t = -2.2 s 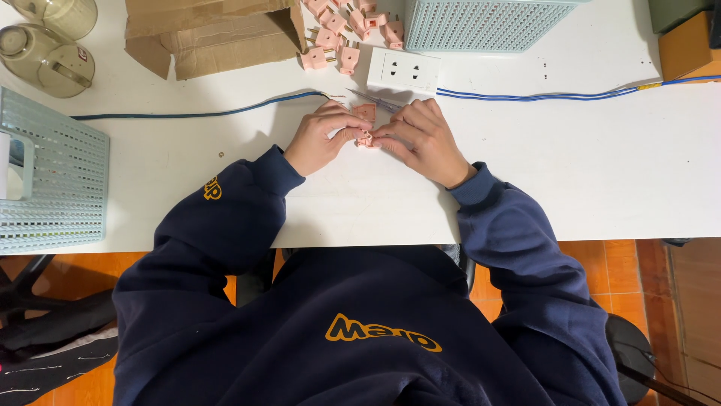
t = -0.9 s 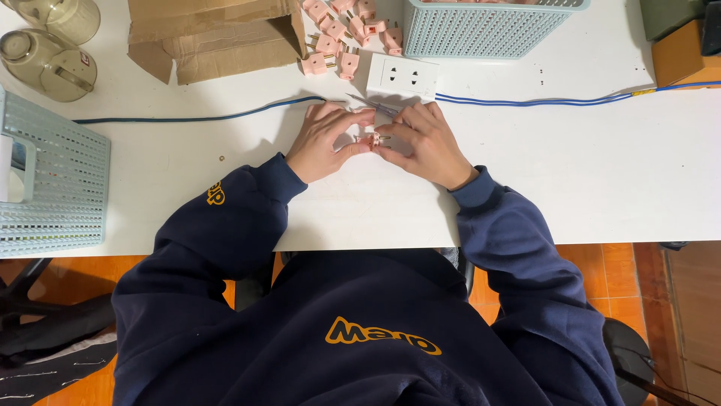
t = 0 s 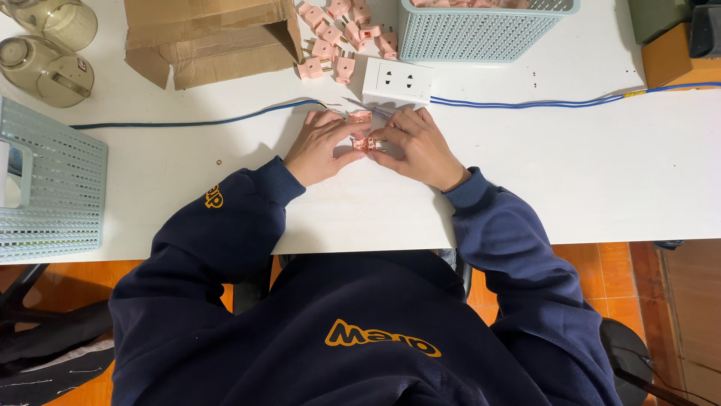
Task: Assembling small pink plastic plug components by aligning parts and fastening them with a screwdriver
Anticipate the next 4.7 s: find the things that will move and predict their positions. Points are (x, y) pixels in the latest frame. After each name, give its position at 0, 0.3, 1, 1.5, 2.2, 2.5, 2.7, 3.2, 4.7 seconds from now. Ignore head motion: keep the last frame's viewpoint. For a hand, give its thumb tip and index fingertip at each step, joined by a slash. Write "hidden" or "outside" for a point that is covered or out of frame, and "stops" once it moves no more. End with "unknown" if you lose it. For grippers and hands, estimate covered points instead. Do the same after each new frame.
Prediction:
clear-handled screwdriver: (376, 109) (377, 110) (380, 112) (409, 93) (393, 118) (391, 121) (380, 124) (379, 122) (393, 99)
left hand: (363, 154)/(371, 127) (362, 155)/(369, 127) (371, 155)/(368, 139) (378, 150)/(371, 142) (378, 147)/(367, 142) (377, 152)/(367, 144) (376, 149)/(362, 142) (372, 151)/(360, 138) (373, 156)/(371, 135)
right hand: (369, 154)/(374, 137) (369, 155)/(372, 133) (392, 123)/(400, 115) (422, 87)/(416, 59) (406, 115)/(395, 91) (403, 120)/(388, 94) (380, 120)/(380, 109) (383, 121)/(376, 99) (399, 99)/(409, 94)

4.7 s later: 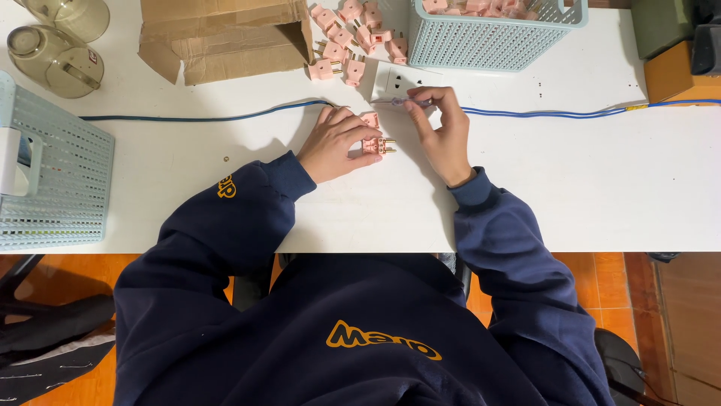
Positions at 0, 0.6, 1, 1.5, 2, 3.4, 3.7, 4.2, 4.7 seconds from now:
clear-handled screwdriver: (403, 103) (380, 111) (382, 113) (371, 109) (377, 102) (366, 102) stops
pink plug base with prongs: (374, 145) (360, 124) (343, 101) (338, 96) (343, 100) (357, 125) (360, 126) (362, 129) (362, 132)
pink plug cover: (370, 120) (370, 120) (364, 121) (361, 127) (387, 110) (373, 117) (368, 123) (366, 127) (366, 130)
left hand: (380, 159)/(378, 138) (366, 139)/(361, 112) (352, 112)/(344, 91) (347, 105)/(340, 80) (348, 107)/(344, 83) (365, 127)/(369, 112) (363, 132)/(366, 112) stops
right hand: (409, 104)/(419, 99) (394, 124)/(391, 119) (366, 132)/(368, 120) (358, 132)/(364, 121) (397, 100)/(384, 97) (370, 130)/(371, 102) (364, 134)/(365, 109) (366, 136)/(364, 115) (365, 138)/(362, 121)

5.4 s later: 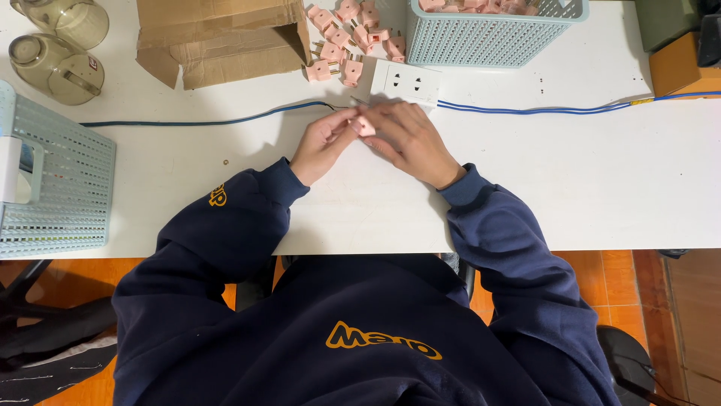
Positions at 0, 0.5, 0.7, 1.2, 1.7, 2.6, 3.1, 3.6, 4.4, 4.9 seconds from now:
pink plug base with prongs: (360, 127) (328, 93) (324, 90) (331, 93) (341, 104) (359, 119) (325, 85) (328, 84) (351, 112) (351, 111)
pink plug cover: (364, 126) (328, 90) (325, 87) (330, 90) (341, 101) (359, 115) (327, 82) (330, 82) (354, 113) (354, 112)
left hand: (358, 123)/(365, 108) (321, 97)/(322, 76) (318, 94)/(318, 73) (324, 96)/(324, 76) (338, 108)/(338, 87) (354, 125)/(351, 95) (327, 93)/(323, 78) (323, 92)/(325, 78) (351, 111)/(360, 103) (353, 112)/(360, 106)
right hand: (363, 138)/(361, 113) (381, 121)/(378, 110) (380, 116)/(378, 105) (346, 126)/(352, 124) (358, 128)/(361, 125) (361, 121)/(363, 103) (368, 107)/(360, 105) (341, 118)/(351, 116) (358, 113)/(358, 110) (357, 113)/(359, 110)

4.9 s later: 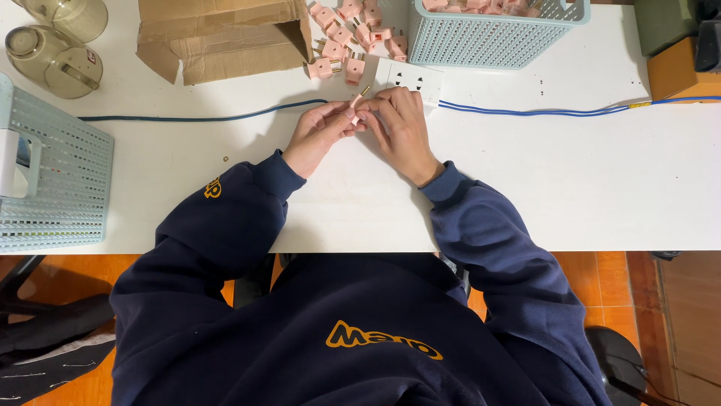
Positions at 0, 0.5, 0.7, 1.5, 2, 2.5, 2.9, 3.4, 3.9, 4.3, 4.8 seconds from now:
pink plug base with prongs: (354, 111) (355, 108) (354, 108) (359, 105) (345, 91) (335, 86) (334, 83) (338, 86) (334, 85) (338, 89) (342, 91)
pink plug cover: (357, 112) (358, 109) (358, 109) (363, 104) (347, 91) (337, 85) (335, 82) (340, 84) (337, 85) (342, 89) (345, 91)
left hand: (356, 112)/(363, 106) (357, 113)/(361, 108) (355, 112)/(359, 108) (357, 114)/(359, 107) (341, 100)/(343, 93) (332, 95)/(333, 87) (326, 93)/(329, 85) (331, 95)/(332, 89) (330, 97)/(328, 92) (337, 100)/(335, 96) (340, 103)/(336, 101)
right hand: (361, 113)/(363, 110) (363, 113)/(363, 110) (362, 112)/(363, 110) (362, 111)/(374, 100) (390, 123)/(399, 119) (393, 112)/(393, 100) (385, 118)/(386, 105) (384, 118)/(382, 109) (386, 117)/(383, 109) (381, 120)/(388, 103) (382, 118)/(391, 106)

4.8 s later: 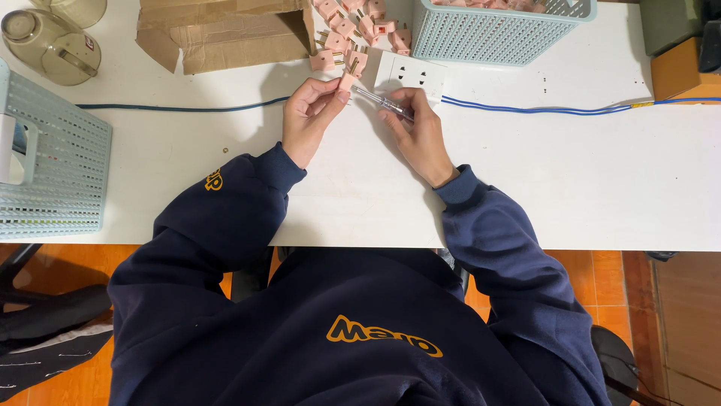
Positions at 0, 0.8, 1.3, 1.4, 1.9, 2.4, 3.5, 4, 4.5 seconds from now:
clear-handled screwdriver: (384, 103) (383, 102) (386, 104) (386, 104) (387, 104) (381, 106) (379, 110) (378, 111) (381, 118)
pink plug base with prongs: (346, 83) (348, 86) (348, 85) (349, 85) (349, 85) (345, 84) (348, 86) (341, 79) (357, 94)
right hand: (385, 112)/(395, 100) (389, 102)/(387, 108) (381, 109)/(390, 99) (384, 111)/(393, 104) (384, 110)/(390, 103) (382, 113)/(386, 109) stops

